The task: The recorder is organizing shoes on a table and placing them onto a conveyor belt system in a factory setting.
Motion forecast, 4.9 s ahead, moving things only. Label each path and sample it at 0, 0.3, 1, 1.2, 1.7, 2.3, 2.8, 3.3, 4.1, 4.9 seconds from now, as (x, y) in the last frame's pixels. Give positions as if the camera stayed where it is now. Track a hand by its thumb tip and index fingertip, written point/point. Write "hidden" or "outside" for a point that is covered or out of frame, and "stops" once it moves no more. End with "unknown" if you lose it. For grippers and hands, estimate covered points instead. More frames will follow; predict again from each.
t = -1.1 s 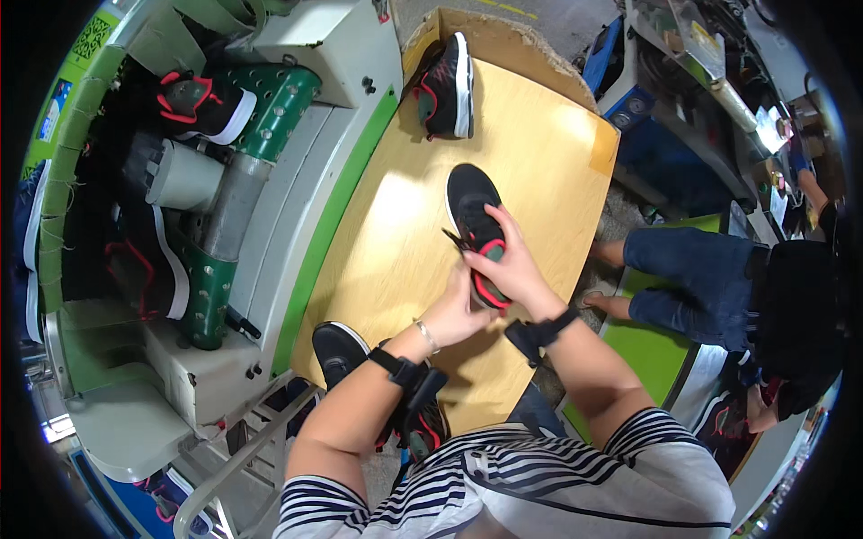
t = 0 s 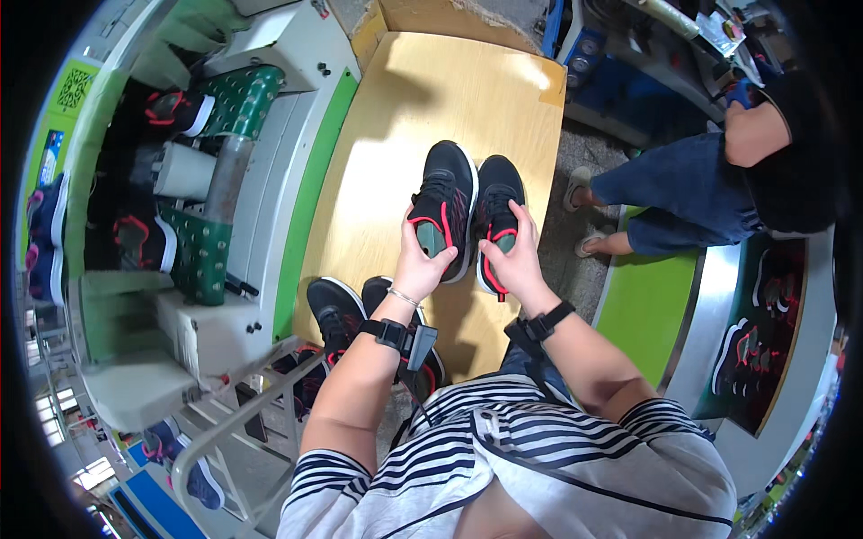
black sneaker with red trim: (498, 222) (507, 263) (511, 271) (511, 274) (513, 269) (504, 259) (510, 267) stops
black sneaker with red trim: (442, 210) (453, 281) (454, 296) (455, 295) (456, 291) (464, 294) (471, 309) stops
black sneaker with red trim: hidden hidden hidden (341, 189) (341, 189) (341, 189) (361, 180) (399, 191) (406, 217) (404, 213)
left hand: (456, 254)/(412, 206) (457, 327)/(423, 276) (449, 318)/(457, 297) (442, 297)/(448, 279) (438, 269)/(433, 260) (493, 332)/(451, 281) (346, 206)/(340, 218) (409, 227)/(375, 190) (398, 240)/(398, 231) (421, 242)/(383, 191)
right hand: (484, 243)/(514, 202) (506, 290)/(519, 242) (523, 298)/(530, 292) (531, 286)/(534, 281) (522, 254)/(537, 243) (504, 310)/(514, 265) (521, 321)/(529, 279) (515, 321)/(525, 279) (519, 320)/(526, 278) (522, 314)/(531, 267)

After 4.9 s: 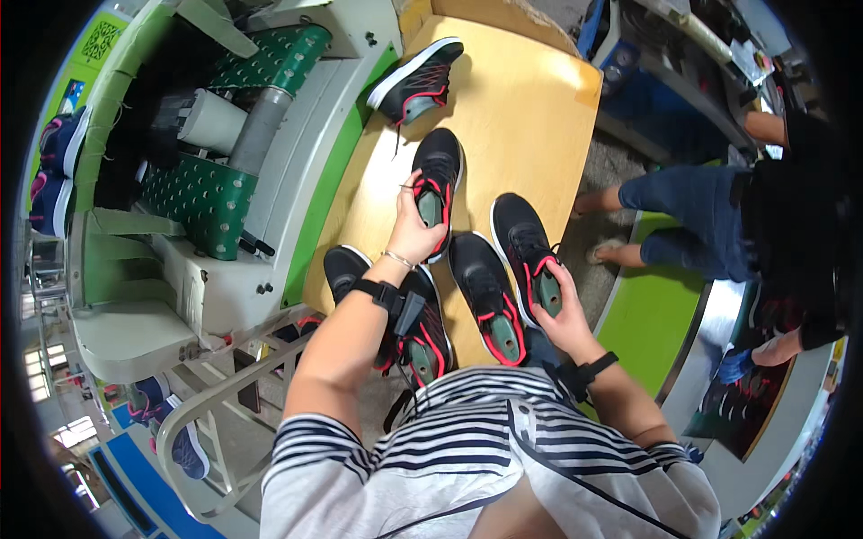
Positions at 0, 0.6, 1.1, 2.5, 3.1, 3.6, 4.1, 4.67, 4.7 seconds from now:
black sneaker with red trim: (527, 256) (241, 30) (219, 59) (219, 59) (219, 59) (219, 59) hidden hidden hidden
black sneaker with red trim: (487, 296) (487, 296) (487, 296) (544, 226) (534, 232) stops
black sneaker with red trim: (434, 191) (182, 180) (162, 179) (162, 179) (162, 179) (162, 179) hidden hidden hidden
black sneaker with red trim: (415, 82) (415, 82) (404, 70) (477, 236) (486, 256) (484, 259) (487, 240) (493, 255) (488, 252)
left hand: (445, 223)/(414, 168) (200, 176)/(158, 197) (424, 309)/(401, 266) (467, 269)/(448, 214) (508, 265)/(510, 256) (444, 259)/(457, 241) (462, 253)/(467, 228) (465, 228)/(471, 211) (469, 226)/(478, 210)
right hand: (537, 306)/(552, 260) (266, 44)/(239, 5) (375, 106)/(390, 81) (550, 258)/(569, 215) (547, 264)/(573, 225) (494, 305)/(492, 295) (472, 272)/(468, 264) (493, 284)/(492, 260) (495, 281)/(495, 262)

